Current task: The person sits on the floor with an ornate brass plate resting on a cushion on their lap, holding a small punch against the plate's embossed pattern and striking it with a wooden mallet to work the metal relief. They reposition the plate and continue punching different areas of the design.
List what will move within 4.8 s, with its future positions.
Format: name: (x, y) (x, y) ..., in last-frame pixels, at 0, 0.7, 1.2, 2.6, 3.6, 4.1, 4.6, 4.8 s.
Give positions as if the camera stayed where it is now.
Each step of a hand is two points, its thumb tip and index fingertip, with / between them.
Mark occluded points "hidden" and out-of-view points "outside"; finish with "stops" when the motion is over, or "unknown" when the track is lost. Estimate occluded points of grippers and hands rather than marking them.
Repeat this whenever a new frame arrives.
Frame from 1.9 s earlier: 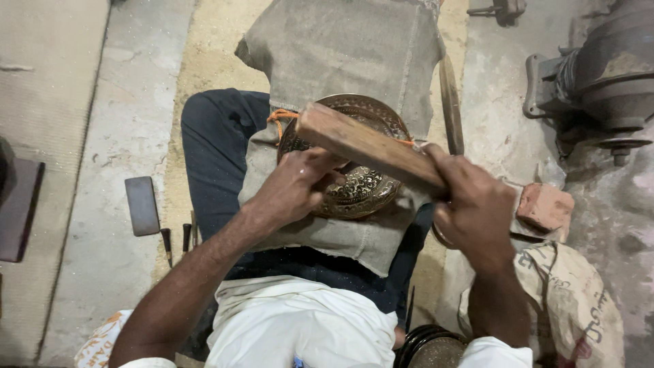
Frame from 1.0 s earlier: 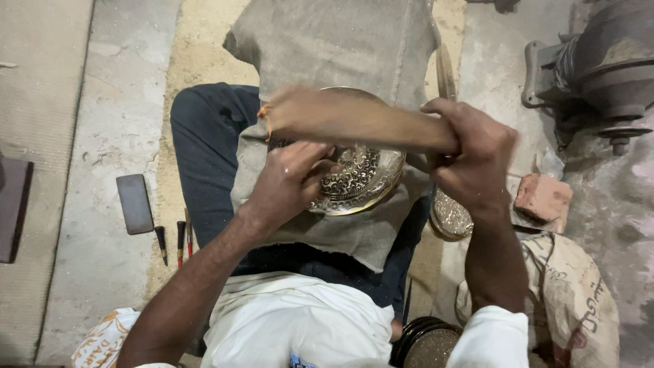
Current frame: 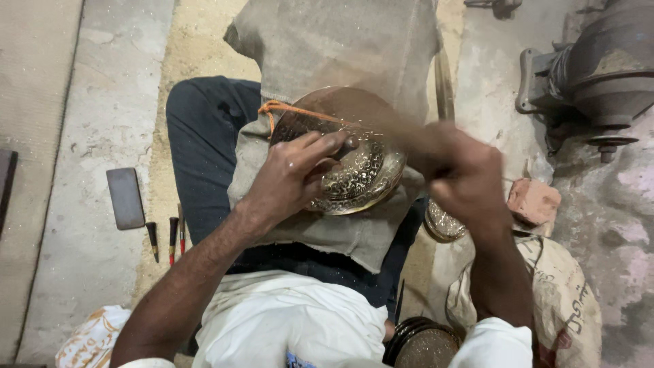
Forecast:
wooden block mallet: (386, 121) (492, 74) (467, 88) (397, 121) (437, 124) (416, 130) (413, 135) (403, 142)
left hand: (328, 170)/(345, 135) (331, 168)/(349, 132) (326, 166)/(348, 136) (334, 158)/(350, 126) (331, 174)/(354, 144) stops
right hand: (439, 160)/(433, 134) (431, 142)/(436, 126) (442, 156)/(445, 136) (436, 158)/(442, 128) (446, 172)/(448, 154) (446, 169)/(448, 147) (431, 183)/(434, 159) (439, 188)/(438, 159)

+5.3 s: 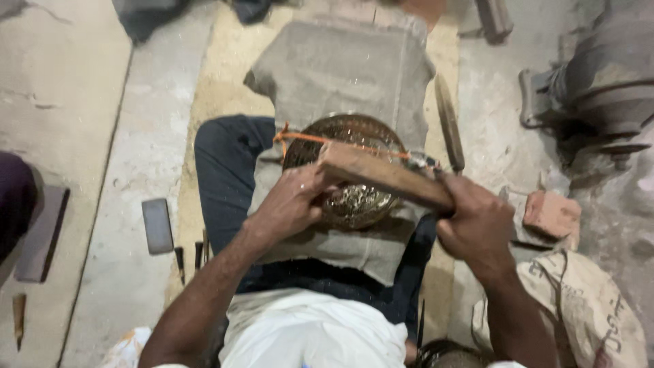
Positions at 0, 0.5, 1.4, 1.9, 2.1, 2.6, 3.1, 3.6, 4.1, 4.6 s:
wooden block mallet: (386, 178) (418, 147) (429, 123) (416, 131) (384, 154) (394, 155) (415, 146) (388, 155) (377, 158) (395, 167)
small metal punch: (343, 175) (333, 179) (350, 174) (351, 175) (350, 175) (350, 176) (353, 177) (346, 185) (338, 194) (327, 205)
left hand: (322, 196)/(346, 171) (330, 192)/(339, 169) (338, 196)/(346, 169) (336, 194)/(347, 166) (333, 195)/(350, 166) (330, 195)/(348, 165) (327, 199)/(345, 175) outside/(332, 365) outside (342, 228)/(346, 198)
right hand: (445, 209)/(439, 176) (416, 207)/(436, 186) (420, 171)/(419, 145) (436, 177)/(434, 150) (446, 185)/(432, 161) (447, 203)/(434, 161) (445, 210)/(436, 167) (409, 210)/(409, 169) (398, 221)/(405, 181) (393, 213)/(400, 181)

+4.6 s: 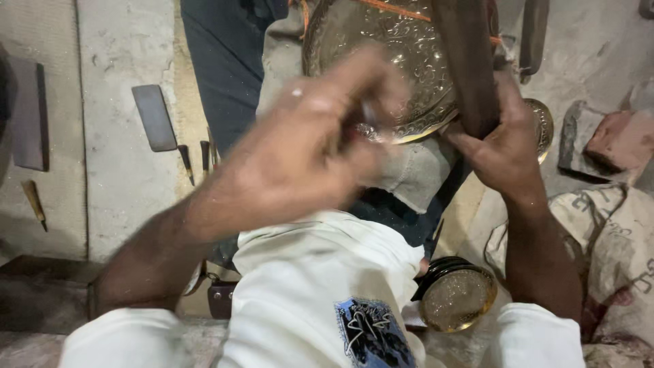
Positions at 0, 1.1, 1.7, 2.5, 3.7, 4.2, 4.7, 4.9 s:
wooden block mallet: (467, 56) (473, 69) (452, 50) (468, 42) (491, 78) (487, 66) (472, 58) (466, 58)
small metal punch: (370, 110) (398, 71) (402, 75) (409, 67) (414, 68) (413, 66) (404, 63) (400, 62)
large ornate brass plate: (386, 56) (394, 59) (399, 47) stops
left hand: (389, 149)/(401, 101) (388, 91)/(407, 61) (378, 88)/(410, 62) (372, 78)/(410, 59) (376, 79)/(418, 51) (381, 78)/(423, 46) (376, 74)/(420, 49) (374, 74)/(418, 51)
right hand: (447, 127)/(468, 80) (442, 132)/(477, 105) (489, 126)/(512, 84) (526, 116)/(528, 72) (528, 160)/(545, 118) (506, 136)/(527, 108) (501, 140)/(521, 95) (501, 134)/(529, 92)

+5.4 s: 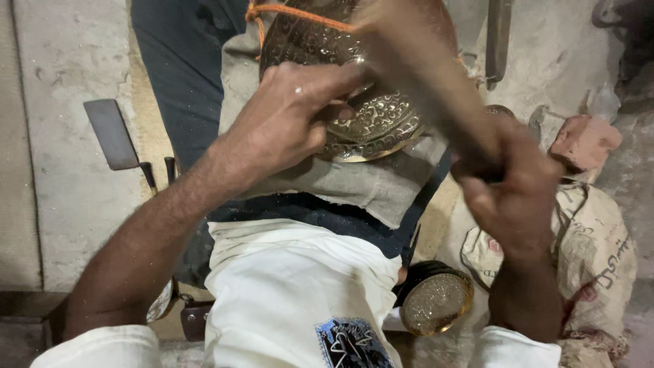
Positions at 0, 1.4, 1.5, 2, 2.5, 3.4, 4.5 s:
wooden block mallet: (433, 84) (529, 74) (471, 60) (454, 69) (468, 70) (541, 59) (503, 66)
small metal punch: (360, 88) (355, 94) (354, 95) (299, 64) (356, 98) (362, 94) (367, 97)
left hand: (330, 100)/(380, 70) (339, 113)/(355, 74) (336, 115)/(354, 72) (320, 102)/(320, 62) (339, 117)/(360, 82) (347, 114)/(364, 75) (351, 118)/(368, 88)
right hand: (469, 168)/(483, 127) (490, 125)/(514, 78) (502, 127)/(517, 82) (458, 138)/(476, 106) (457, 149)/(492, 101) (498, 154)/(514, 86) (495, 153)/(487, 107)

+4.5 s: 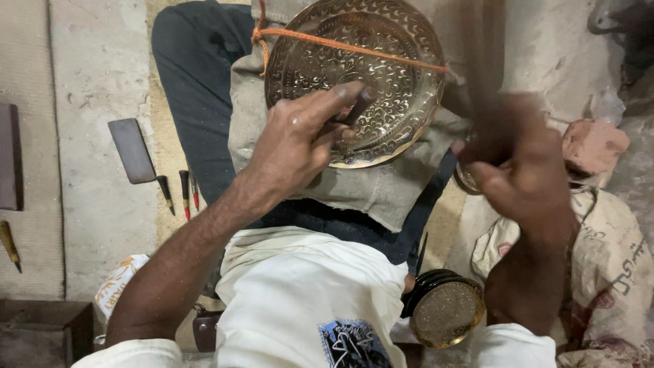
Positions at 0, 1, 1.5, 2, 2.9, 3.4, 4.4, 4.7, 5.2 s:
wooden block mallet: (484, 72) (472, 96) (572, 80) (584, 89) (439, 116) (477, 98) (532, 91) (550, 102) (529, 105)
left hand: (346, 125)/(360, 96) (338, 123)/(365, 88) (343, 125)/(365, 88) (334, 124)/(363, 88) (329, 116)/(366, 91) (345, 114)/(370, 85) (339, 117)/(369, 90) (343, 119)/(372, 90) (333, 117)/(370, 91)
right hand: (484, 153)/(473, 109) (474, 152)/(489, 110) (483, 160)/(482, 137) (476, 153)/(488, 134) (473, 176)/(482, 136) (453, 160)/(483, 119) (472, 138)/(487, 105) (476, 152)/(493, 123) (470, 153)/(485, 133)

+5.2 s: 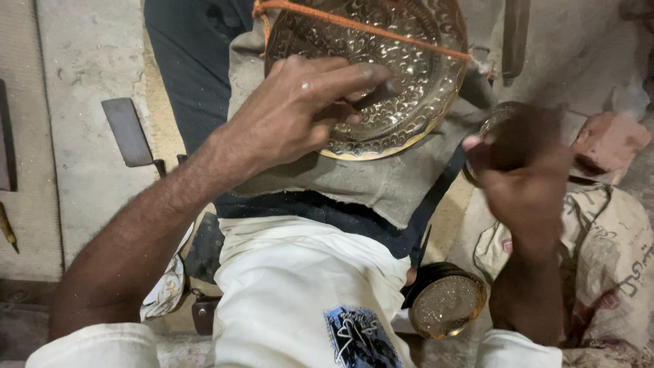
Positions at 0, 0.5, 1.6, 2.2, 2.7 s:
wooden block mallet: (557, 97) (590, 123) (488, 111) (489, 85) (465, 66)
small metal punch: (380, 93) (382, 93) (382, 94) (374, 81) (374, 81)
left hand: (340, 105)/(383, 77) (347, 102)/(388, 78) (349, 108)/(388, 82) (351, 95)/(381, 69) (340, 94)/(368, 75)
right hand: (486, 148)/(505, 127) (509, 154)/(518, 135) (491, 160)/(509, 158) (461, 156)/(515, 118) (492, 134)/(514, 88)

